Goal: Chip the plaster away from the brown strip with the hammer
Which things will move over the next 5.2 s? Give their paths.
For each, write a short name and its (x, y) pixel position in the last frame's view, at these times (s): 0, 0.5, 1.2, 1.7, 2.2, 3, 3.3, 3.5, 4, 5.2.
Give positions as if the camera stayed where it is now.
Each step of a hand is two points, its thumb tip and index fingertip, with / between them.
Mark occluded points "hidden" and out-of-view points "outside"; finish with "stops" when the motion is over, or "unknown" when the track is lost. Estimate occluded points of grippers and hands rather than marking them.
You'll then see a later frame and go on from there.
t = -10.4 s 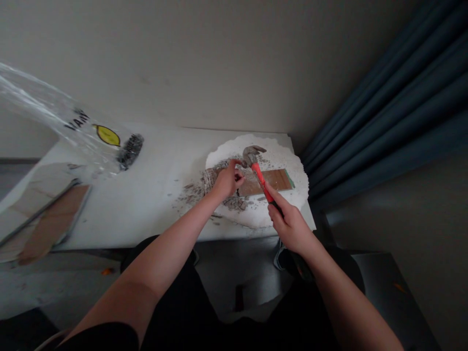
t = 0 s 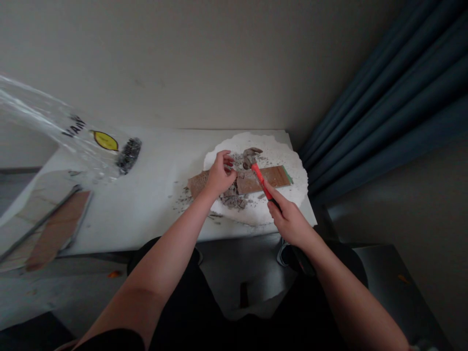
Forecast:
red-handled claw hammer: (266, 191) (265, 197) (286, 190) (285, 189) (284, 188) (283, 187) (283, 188) (283, 188) (284, 187) (268, 191)
small metal nail: hidden hidden (185, 208) (178, 186) (243, 180) (242, 175) stops
left hand: (233, 172)/(231, 154) (217, 168)/(212, 147) (184, 213)/(184, 211) (176, 190)/(176, 188) (242, 182)/(245, 182) (244, 176)/(245, 175) (246, 177)/(245, 177) (246, 176)/(246, 177) (246, 176)/(246, 177) (245, 178)/(242, 161)
right hand: (269, 205)/(264, 182) (266, 207)/(261, 187) (283, 194)/(283, 176) (280, 195)/(281, 177) (281, 194)/(279, 176) (281, 195)/(279, 175) (281, 195)/(279, 174) (281, 195)/(279, 174) (282, 193)/(280, 175) (270, 204)/(264, 182)

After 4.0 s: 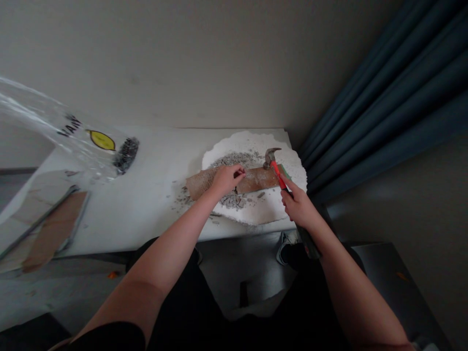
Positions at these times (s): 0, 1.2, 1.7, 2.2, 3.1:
red-handled claw hammer: (283, 186) (267, 190) (265, 193) (263, 196) (286, 189)
left hand: (245, 175)/(246, 176) (244, 177)/(241, 160) (244, 178)/(242, 162) (225, 167)/(221, 150) (190, 215)/(192, 215)
right hand: (282, 193)/(280, 174) (269, 203)/(263, 181) (268, 205)/(263, 183) (267, 206)/(260, 186) (282, 192)/(282, 175)

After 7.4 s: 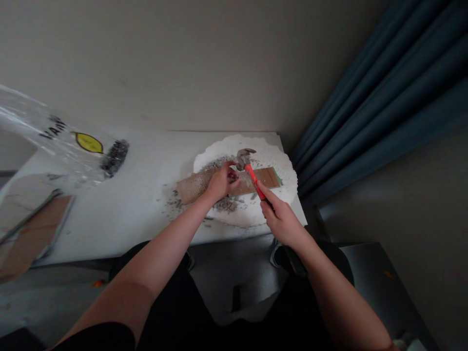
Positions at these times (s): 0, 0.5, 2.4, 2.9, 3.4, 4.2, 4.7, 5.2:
red-handled claw hammer: (260, 192) (255, 198) hidden hidden (277, 190) hidden hidden (275, 188)
small metal nail: hidden hidden (168, 202) (235, 184) (237, 178) stops
left hand: (238, 180)/(236, 166) (234, 179)/(234, 164) (166, 206)/(163, 205) (234, 187)/(237, 187) (239, 179)/(240, 179) (238, 176)/(239, 177) (239, 176)/(239, 177) (238, 177)/(239, 167)

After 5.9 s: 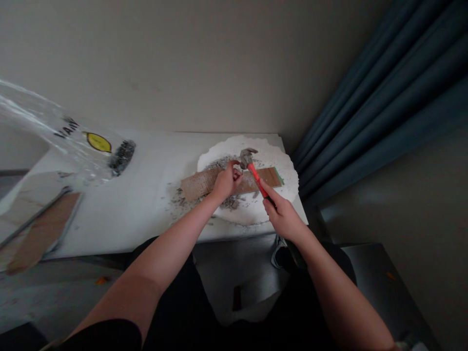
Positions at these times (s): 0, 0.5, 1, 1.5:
left hand: (241, 178)/(239, 166) (240, 179)/(240, 166) (242, 178)/(239, 164) (228, 173)/(223, 156)

